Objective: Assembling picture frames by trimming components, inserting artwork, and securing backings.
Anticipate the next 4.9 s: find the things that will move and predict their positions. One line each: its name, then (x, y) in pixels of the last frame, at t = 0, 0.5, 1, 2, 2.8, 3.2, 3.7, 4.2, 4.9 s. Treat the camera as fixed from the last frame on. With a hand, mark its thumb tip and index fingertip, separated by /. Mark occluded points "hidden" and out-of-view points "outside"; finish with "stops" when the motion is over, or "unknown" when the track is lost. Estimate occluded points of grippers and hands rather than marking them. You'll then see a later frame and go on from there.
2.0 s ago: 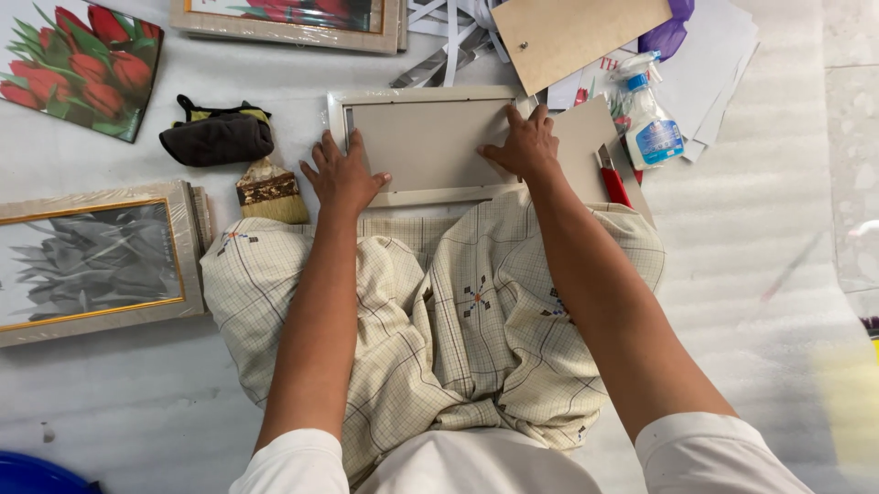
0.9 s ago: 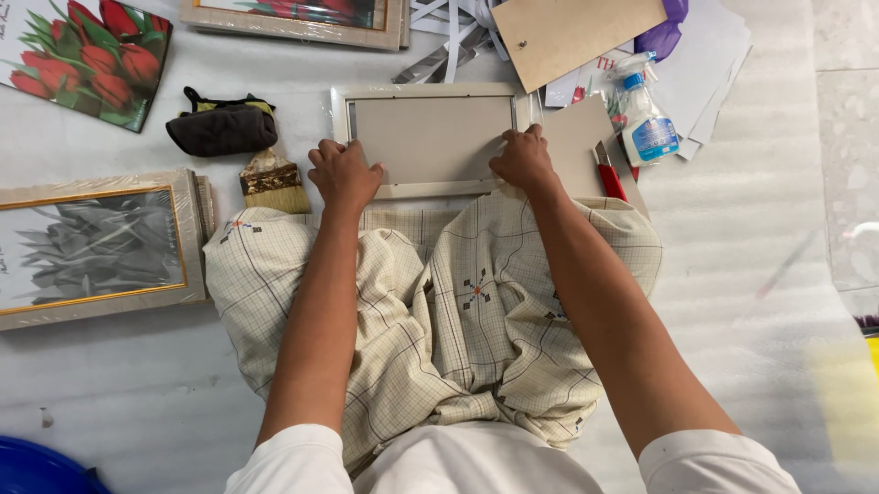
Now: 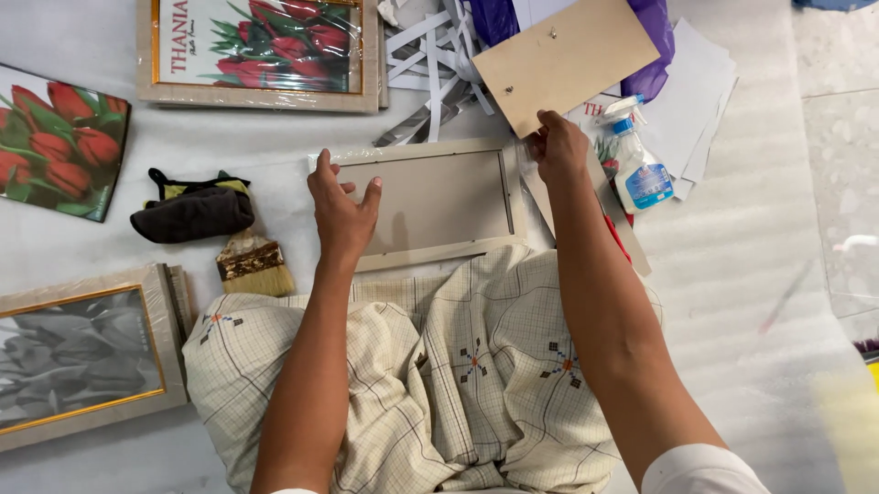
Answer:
wooden backing board: (566, 60) (538, 59) (405, 241) (293, 242) (297, 243) (331, 215) (352, 176) (366, 173) (355, 172)
clear plastic sheet: hidden hidden hidden hidden (587, 178) (582, 172) (576, 166) (586, 152) (602, 164)
left hand: (378, 184)/(326, 154) (366, 175)/(311, 143) (305, 198)/(302, 206) (242, 176)/(291, 189) (246, 173)/(296, 185) (250, 171)/(294, 190) stops
right hand: (544, 112)/(547, 123) (580, 89)/(584, 59) (550, 143)/(546, 119) (581, 174)/(583, 173) (589, 190)/(612, 170) (595, 185)/(607, 184) (586, 178)/(596, 178) (602, 152)/(605, 154) (618, 170)/(623, 159)

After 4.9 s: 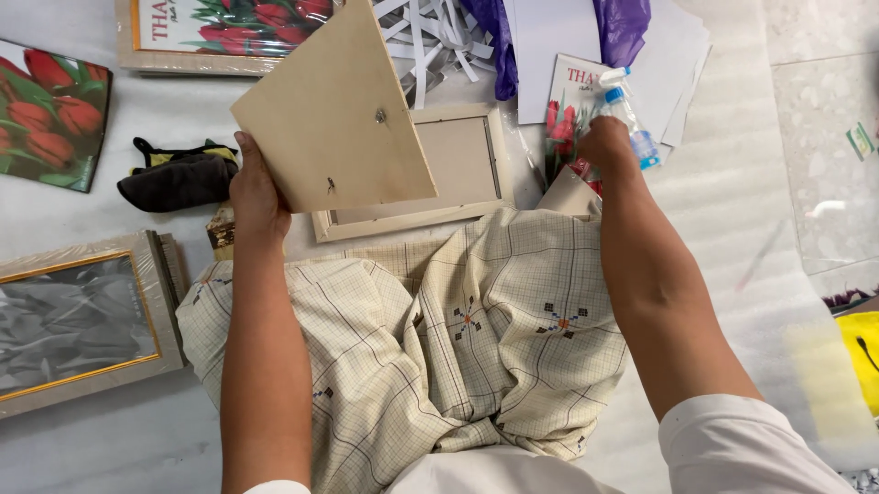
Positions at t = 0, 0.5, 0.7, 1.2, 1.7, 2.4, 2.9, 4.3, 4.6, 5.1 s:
wooden backing board: (336, 121) (336, 121) (336, 120) (335, 113) (325, 108) (329, 109) (328, 108) (313, 76) (302, 74) (305, 66)
clear plastic sheet: (570, 137) (564, 121) (549, 114) (457, 153) (437, 158) (443, 160) (445, 164) (432, 175) (416, 186) (416, 186)
left hand: (234, 124)/(271, 151) (230, 124)/(268, 151) (232, 134)/(273, 137) (228, 118)/(267, 143) (225, 112)/(265, 138) (225, 113)/(265, 136) (224, 110)/(266, 135) (213, 112)/(255, 123) stops
right hand: (585, 142)/(589, 131) (564, 120)/(572, 121) (541, 124)/(549, 99) (459, 165)/(467, 129) (460, 160)/(489, 152) (461, 163)/(489, 142) (465, 155)/(462, 156) (456, 194)/(479, 184) (401, 168)/(410, 151) (369, 212)/(357, 203)

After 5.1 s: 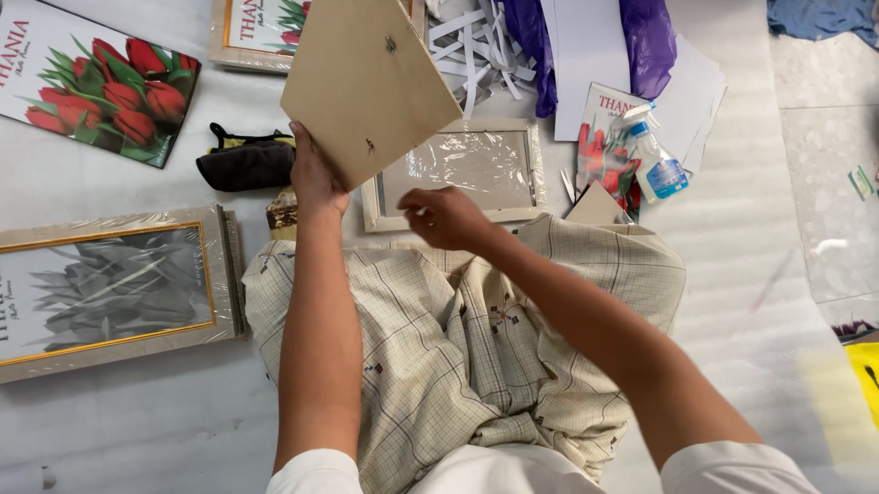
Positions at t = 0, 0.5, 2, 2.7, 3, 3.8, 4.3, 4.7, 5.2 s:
wooden backing board: (365, 82) (443, 132) (536, 144) (512, 162) (489, 165) (464, 172) (460, 171) (457, 171) (447, 171)
clear plastic sheet: (460, 167) hidden (419, 171) (410, 175) (397, 174) (378, 168) (378, 170) (375, 169) (367, 162)
left hand: (290, 114)/(320, 126) (344, 131)/(349, 143) (407, 213)/(399, 187) (368, 185)/(344, 162) (364, 176)/(333, 154) (366, 184)/(334, 161) (359, 181)/(331, 164) stops
right hand: (409, 215)/(399, 206) (522, 119)/(518, 122) (605, 127)/(615, 109) (553, 168)/(585, 143) (536, 166)/(563, 145) (510, 170)/(536, 157) (504, 170)/(530, 161) (502, 168)/(531, 156) (484, 178)/(520, 160)

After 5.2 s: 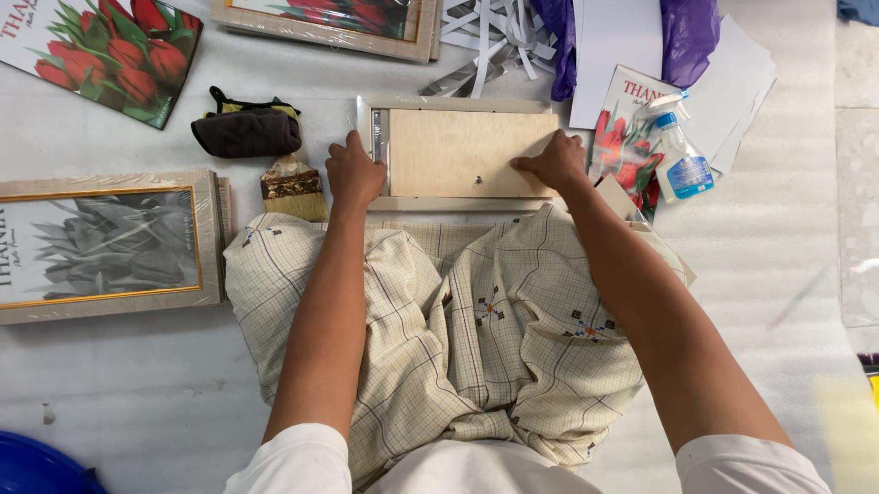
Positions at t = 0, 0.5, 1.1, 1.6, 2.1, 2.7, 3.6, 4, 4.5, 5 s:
cream picture frame: (456, 154) (455, 156) (453, 159) (451, 151) (450, 153) (445, 148) stops
wooden backing board: (474, 154) (456, 157) (453, 158) (451, 151) (450, 153) (445, 148) stops
left hand: (379, 161)/(353, 136) (386, 163)/(355, 140) (384, 167)/(354, 142) (390, 176)/(352, 151) (393, 186)/(358, 160) (386, 174)/(359, 154) (387, 167)/(355, 148) (380, 166)/(356, 149) (401, 186)/(361, 132) (404, 187)/(370, 135)
right hand: (512, 163)/(553, 146) (506, 167)/(536, 155) (508, 170)/(537, 147) (499, 187)/(543, 156) (500, 192)/(534, 148) (530, 174)/(536, 149) (530, 167)/(529, 152) (527, 173)/(530, 151) (492, 188)/(512, 157) (494, 188)/(511, 160)

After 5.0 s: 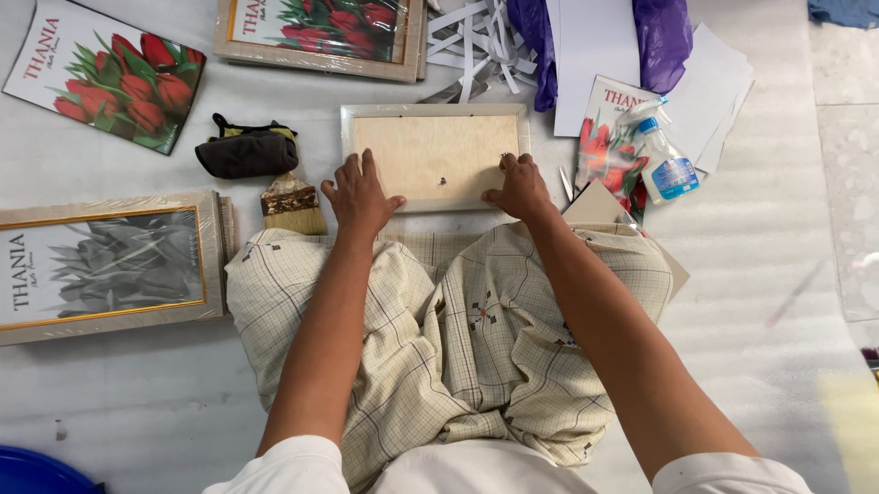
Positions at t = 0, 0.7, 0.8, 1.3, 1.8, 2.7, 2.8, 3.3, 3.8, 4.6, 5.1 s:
cream picture frame: (437, 156) (437, 161) (440, 165) (443, 170) (441, 169) (438, 169) (440, 167) (455, 161) (446, 168) (443, 170) (449, 160)
wooden backing board: (437, 156) (437, 161) (440, 165) (443, 170) (441, 169) (438, 169) (440, 167) (455, 161) (446, 168) (443, 168) (449, 156)
left hand: (402, 199)/(367, 151) (407, 194)/(381, 145) (403, 195)/(393, 140) (401, 198)/(405, 125) (399, 200)/(402, 128) (402, 204)/(399, 131) (401, 203)/(396, 129) (397, 189)/(348, 176) (385, 205)/(342, 205) (353, 190)/(342, 192) (340, 178)/(333, 177)
right hand: (488, 196)/(503, 169) (488, 201)/(499, 169) (490, 196)/(495, 155) (488, 201)/(483, 124) (487, 205)/(480, 126) (484, 202)/(480, 126) (485, 197)/(485, 119) (536, 175)/(566, 160) (530, 189)/(540, 186) (544, 182)/(540, 190) (556, 160)/(561, 168)

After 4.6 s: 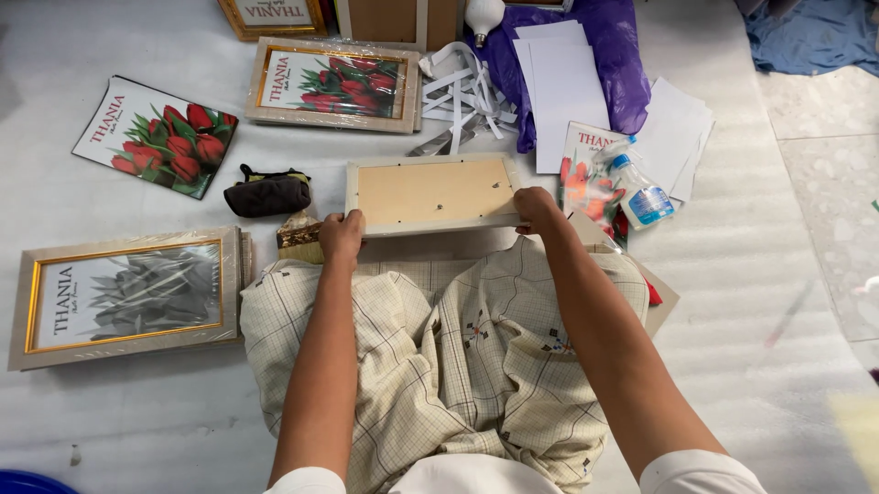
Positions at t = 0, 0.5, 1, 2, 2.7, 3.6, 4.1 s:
cream picture frame: (433, 193) (436, 182) (433, 179) (370, 145) (342, 97) (349, 94) (349, 91)
wooden backing board: (433, 192) (436, 180) (433, 176) (370, 145) (342, 96) (349, 94) (349, 91)
left hand: (358, 210)/(349, 217) (347, 200)/(342, 203) (344, 199)/(338, 203) (384, 190)/(383, 186) (350, 134)/(350, 142) (354, 127)/(358, 143) (354, 132)/(349, 146)
right hand: (521, 201)/(518, 208) (524, 177)/(533, 188) (524, 173)/(531, 180) (474, 169)/(468, 169) (429, 255)/(444, 228) (428, 246)/(442, 222) (431, 244)/(442, 217)

